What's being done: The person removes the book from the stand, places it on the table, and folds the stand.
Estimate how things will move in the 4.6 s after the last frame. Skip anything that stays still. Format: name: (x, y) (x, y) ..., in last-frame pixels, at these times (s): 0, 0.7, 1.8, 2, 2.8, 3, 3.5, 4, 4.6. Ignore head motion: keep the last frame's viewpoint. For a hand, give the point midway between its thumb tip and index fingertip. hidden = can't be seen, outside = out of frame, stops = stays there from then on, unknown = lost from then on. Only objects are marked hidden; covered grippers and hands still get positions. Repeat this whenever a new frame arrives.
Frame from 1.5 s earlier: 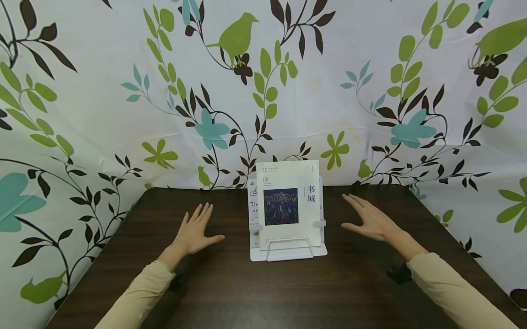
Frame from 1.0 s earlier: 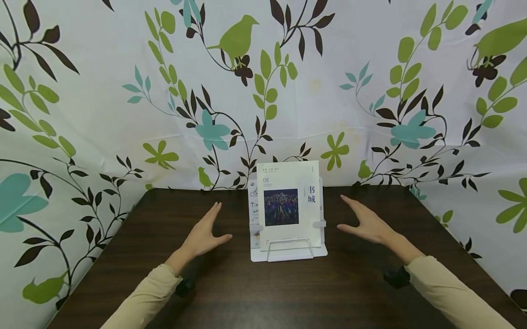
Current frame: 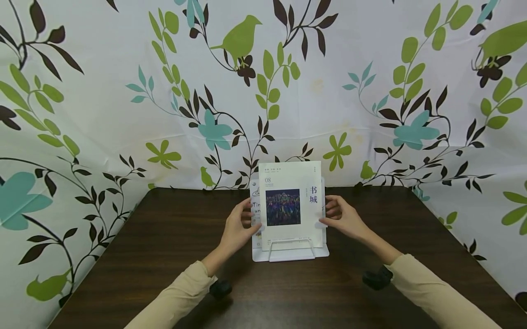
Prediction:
white book with dark cover picture: (291, 206) (291, 206) (291, 206) (291, 206) (290, 206) (291, 206) (290, 201) (289, 192) (288, 179)
left hand: (253, 213) (256, 211) (261, 211) (261, 211) (261, 212) (261, 212) (257, 207) (256, 195) (254, 185)
right hand: (323, 210) (320, 208) (320, 208) (319, 208) (318, 207) (318, 207) (317, 202) (316, 193) (316, 181)

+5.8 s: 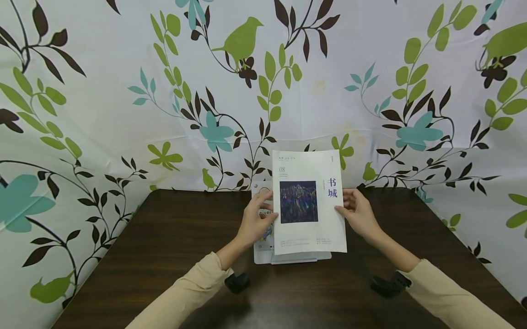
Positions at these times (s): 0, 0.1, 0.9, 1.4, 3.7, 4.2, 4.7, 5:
white book with dark cover picture: (309, 202) (311, 206) (327, 228) (339, 239) (375, 263) (376, 263) stops
left hand: (274, 204) (275, 207) (292, 229) (303, 240) (340, 265) (343, 265) (347, 270) (348, 272)
right hand: (338, 202) (340, 205) (357, 226) (369, 235) unknown

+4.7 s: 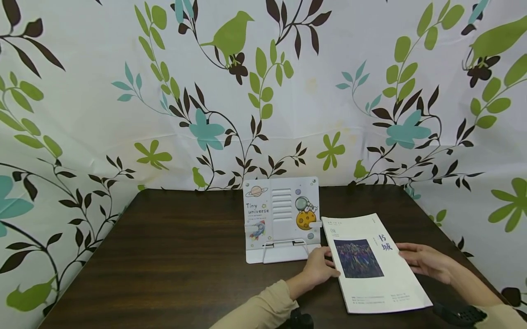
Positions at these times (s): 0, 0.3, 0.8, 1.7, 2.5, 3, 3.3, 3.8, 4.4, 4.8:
left hand: (339, 267) (340, 269) (337, 267) (333, 265) (274, 232) (236, 216) (239, 214) (242, 214) (242, 215) (242, 221)
right hand: (396, 256) (397, 254) (397, 256) (403, 257) (360, 224) (332, 208) (324, 206) (319, 206) stops

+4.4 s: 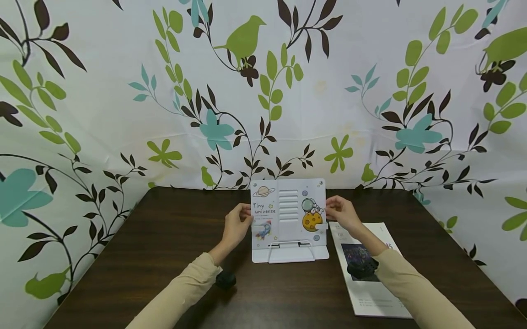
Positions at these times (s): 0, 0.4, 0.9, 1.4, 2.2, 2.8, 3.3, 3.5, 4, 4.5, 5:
white folding book stand with space cartoons: (289, 220) (289, 222) (288, 225) (287, 228) (288, 229) (289, 229) (288, 229) (288, 229) (288, 229) (287, 231) (290, 233)
left hand: (249, 214) (249, 220) (249, 230) (254, 241) (250, 225) (252, 209) (250, 210) (251, 211) (251, 213) (256, 222) (268, 233)
right hand: (326, 208) (324, 207) (320, 204) (316, 202) (319, 206) (313, 248) (307, 248) (306, 248) (305, 246) (306, 243) (308, 236)

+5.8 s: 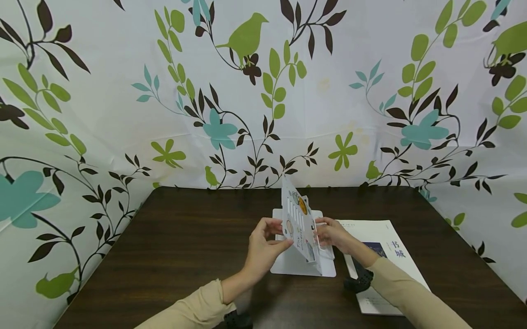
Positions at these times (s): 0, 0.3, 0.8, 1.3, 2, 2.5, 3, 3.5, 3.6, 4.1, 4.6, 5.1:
left hand: (286, 235) (287, 236) (280, 237) (268, 243) (275, 247) (277, 251) stops
right hand: (314, 229) (315, 229) (315, 225) (300, 239) (299, 245) (300, 247) (303, 245) (315, 243) stops

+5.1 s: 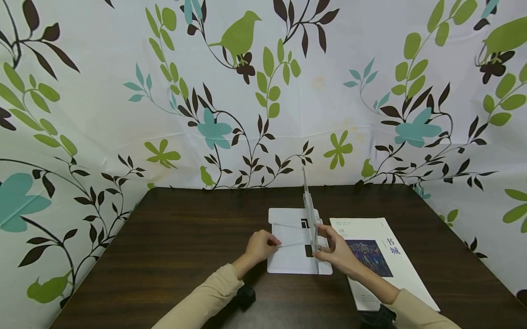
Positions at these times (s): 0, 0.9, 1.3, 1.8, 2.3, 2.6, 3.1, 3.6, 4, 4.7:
white folding book stand with space cartoons: (305, 231) (303, 231) (299, 229) (294, 228) (291, 229) (289, 230) (286, 233) (284, 237) stops
left hand: (277, 250) (275, 248) (273, 228) (273, 225) (271, 228) (265, 232) (251, 246) (246, 259) (245, 265) (245, 263)
right hand: (314, 242) (310, 243) (302, 244) (294, 247) (291, 249) (290, 249) (296, 254) (295, 260) (292, 262) (302, 249)

